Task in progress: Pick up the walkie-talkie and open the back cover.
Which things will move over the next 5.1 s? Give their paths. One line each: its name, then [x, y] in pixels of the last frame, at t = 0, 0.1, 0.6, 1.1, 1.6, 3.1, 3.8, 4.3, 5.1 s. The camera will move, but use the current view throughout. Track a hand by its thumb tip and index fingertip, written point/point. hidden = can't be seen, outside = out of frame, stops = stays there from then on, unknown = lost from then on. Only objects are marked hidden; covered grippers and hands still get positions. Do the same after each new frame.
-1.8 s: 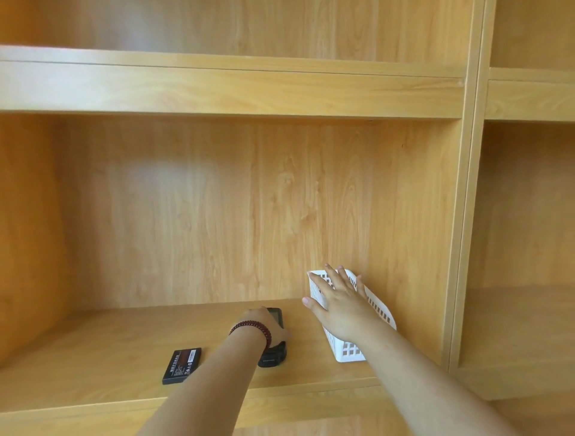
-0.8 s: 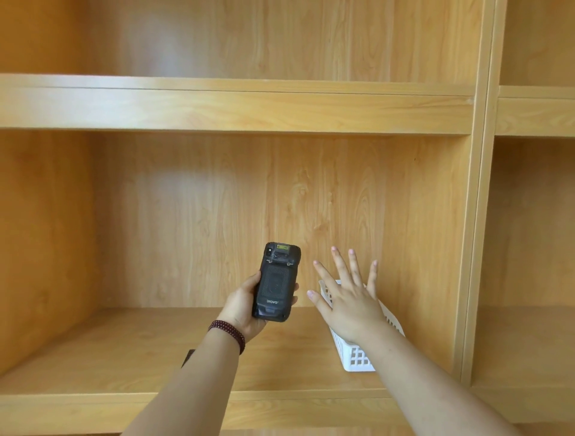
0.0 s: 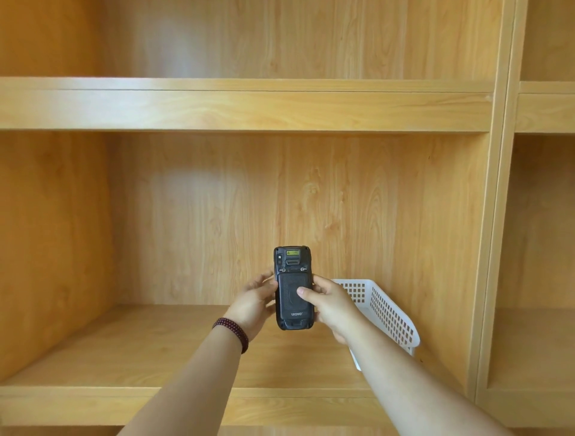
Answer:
left hand: [279, 283]/[286, 272] [278, 285]/[283, 272] [275, 268]/[279, 244] [275, 270]/[277, 268] [275, 270]/[276, 270] [273, 272]/[273, 274] [269, 267]/[271, 269] [273, 265]/[272, 268] [273, 262]/[276, 251]

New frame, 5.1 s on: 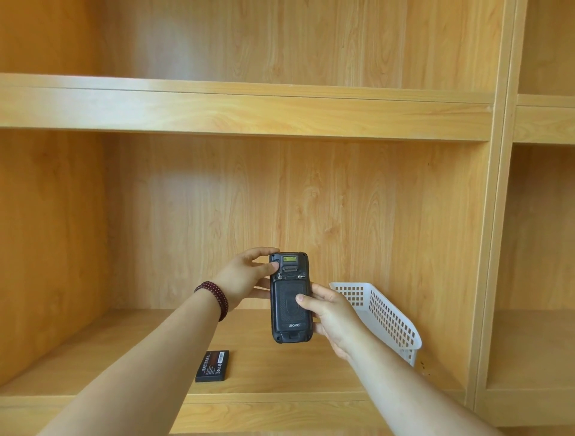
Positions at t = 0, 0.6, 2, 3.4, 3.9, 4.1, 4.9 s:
black walkie-talkie: [290, 298] [285, 303] [286, 305] [293, 292] [299, 291] [297, 288] [291, 287]
black back cover: [291, 305] [281, 319] [290, 325] [308, 305] [326, 301] [323, 296] [315, 292]
right hand: [296, 298]/[289, 287] [303, 281]/[303, 280] [306, 280]/[310, 280] [305, 272]/[305, 279] [310, 269]/[310, 277] [312, 264]/[307, 268] [272, 294]/[296, 273]

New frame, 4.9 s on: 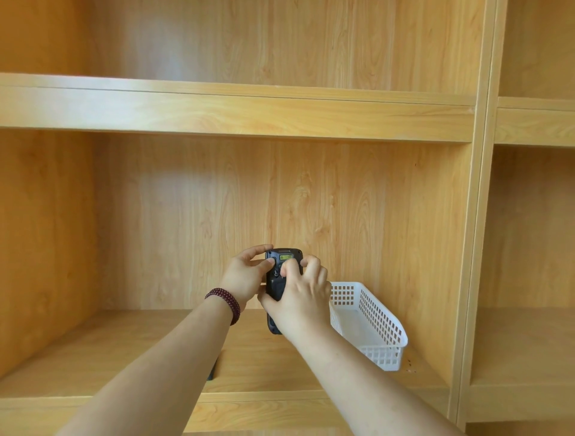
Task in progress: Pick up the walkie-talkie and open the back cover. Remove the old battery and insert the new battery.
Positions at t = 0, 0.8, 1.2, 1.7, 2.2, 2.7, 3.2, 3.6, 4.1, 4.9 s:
black walkie-talkie: [279, 287] [265, 296] [258, 301] [265, 301] [269, 300] [269, 300] [268, 297] [272, 294] [269, 297] [270, 306]
black back cover: [278, 289] [295, 300] [292, 347] [309, 355] stops
black battery with label: hidden [267, 306] [260, 309] [266, 310] [266, 308] [265, 308] [264, 304] [270, 302] [270, 308] [345, 296]
left hand: [272, 260]/[274, 247] [253, 267]/[255, 255] [246, 271]/[249, 259] [252, 271]/[255, 260] [258, 271]/[262, 261] [259, 271]/[264, 261] [255, 268]/[259, 257] [259, 267]/[262, 257] [258, 272]/[261, 262] [258, 276]/[260, 266]
right hand: [259, 294]/[283, 273] [287, 288]/[296, 283] [302, 337]/[299, 336] [292, 302]/[297, 297] [271, 332]/[257, 315] [276, 337]/[262, 318] [273, 340]/[263, 320] [260, 317]/[266, 287] [262, 322]/[269, 286] [347, 306]/[349, 308]

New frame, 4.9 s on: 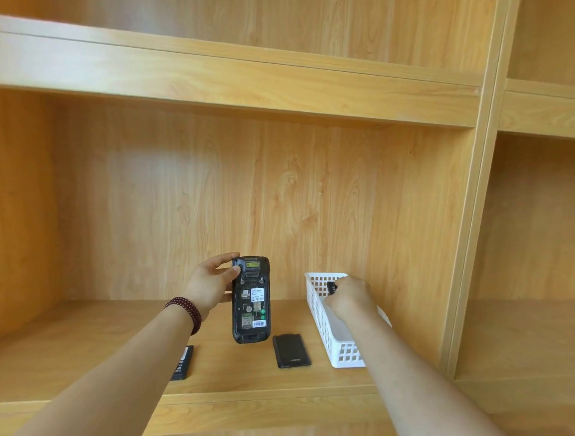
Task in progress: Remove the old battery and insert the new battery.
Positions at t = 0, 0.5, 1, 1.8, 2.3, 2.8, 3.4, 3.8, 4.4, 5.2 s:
black walkie-talkie: [252, 299] [251, 304] [256, 302] [247, 301] [249, 307] [249, 308] [263, 296] [263, 295] [263, 295] [259, 281]
black battery with label: [332, 289] [334, 328] [338, 328] stops
black battery with label: [182, 363] [182, 363] [182, 363] [182, 363] [184, 359] [185, 356] [237, 293] [256, 306] [261, 304] [260, 291]
left hand: [239, 267]/[241, 256] [239, 271]/[243, 260] [243, 269]/[247, 257] [228, 260]/[225, 254] unknown
right hand: [333, 299]/[334, 300] [339, 330]/[339, 329] [335, 290]/[335, 296] [260, 275]/[251, 277] [262, 280]/[253, 283] [261, 281]/[254, 282] [276, 271]/[268, 274] [277, 269]/[269, 272] [277, 269]/[267, 273] [258, 289]/[267, 257]

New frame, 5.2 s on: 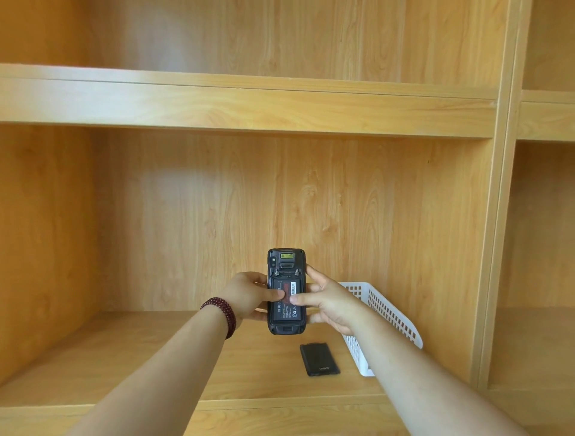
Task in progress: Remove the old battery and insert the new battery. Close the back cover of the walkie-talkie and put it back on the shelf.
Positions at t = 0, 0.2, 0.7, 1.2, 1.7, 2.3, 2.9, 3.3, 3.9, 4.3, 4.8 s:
black walkie-talkie: [287, 291] [289, 288] [289, 285] [286, 294] [283, 302] [273, 306] [277, 307] stops
black back cover: [319, 359] [319, 359] [319, 359] [319, 359] [319, 359] [315, 361] [319, 356] [325, 268] [284, 307] [283, 317] [283, 318]
black battery with label: [287, 300] [289, 296] [290, 293] [287, 303] [283, 312] [272, 314] [277, 315] [276, 315] hidden hidden hidden
left hand: [283, 297]/[278, 289] [287, 298]/[284, 281] [284, 309]/[281, 277] [280, 290]/[276, 285] [269, 269]/[271, 265] [260, 272]/[262, 268] [264, 273]/[266, 269] [263, 273]/[266, 269] [268, 271]/[272, 268] stops
right hand: [287, 298]/[293, 267] [291, 298]/[298, 262] [292, 312]/[297, 262] [289, 294]/[291, 274] [287, 298]/[289, 280] [302, 360]/[317, 348] [301, 357]/[320, 334] [332, 256]/[325, 242] [287, 290]/[276, 277] [283, 297]/[273, 288] [285, 299]/[275, 291]

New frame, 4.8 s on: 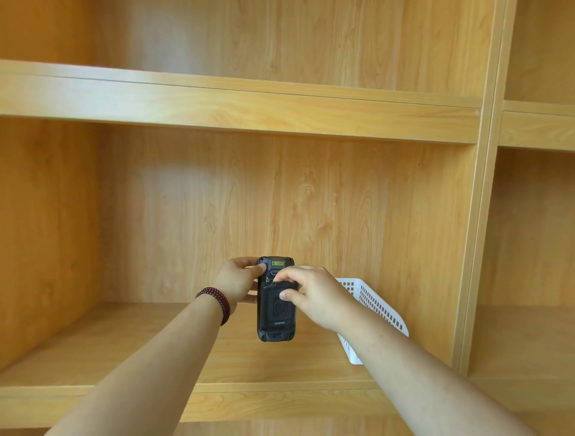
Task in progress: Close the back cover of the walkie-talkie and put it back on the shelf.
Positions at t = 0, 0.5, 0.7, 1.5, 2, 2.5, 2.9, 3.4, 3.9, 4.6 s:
black walkie-talkie: [276, 298] [279, 296] [279, 295] [288, 300] [289, 295] [287, 293] [287, 288] [287, 293] [285, 295] [291, 295]
black back cover: [279, 305] [282, 304] [283, 304] [291, 306] [291, 303] [289, 301] [288, 295] [287, 302] [286, 302] [293, 305]
left hand: [264, 265]/[268, 264] [266, 263]/[271, 264] [267, 264]/[272, 263] [277, 267]/[280, 267] [285, 281]/[281, 259] [283, 285]/[277, 253] [282, 306]/[277, 259] [281, 283]/[282, 282] [275, 260]/[280, 251] [282, 262]/[285, 252]
right hand: [281, 289]/[272, 282] [284, 286]/[278, 278] [284, 287]/[277, 278] [289, 292]/[289, 276] [293, 285]/[290, 284] [290, 283]/[287, 281] [291, 294]/[286, 279] [292, 290]/[287, 282] [290, 290]/[285, 283] [298, 290]/[301, 279]

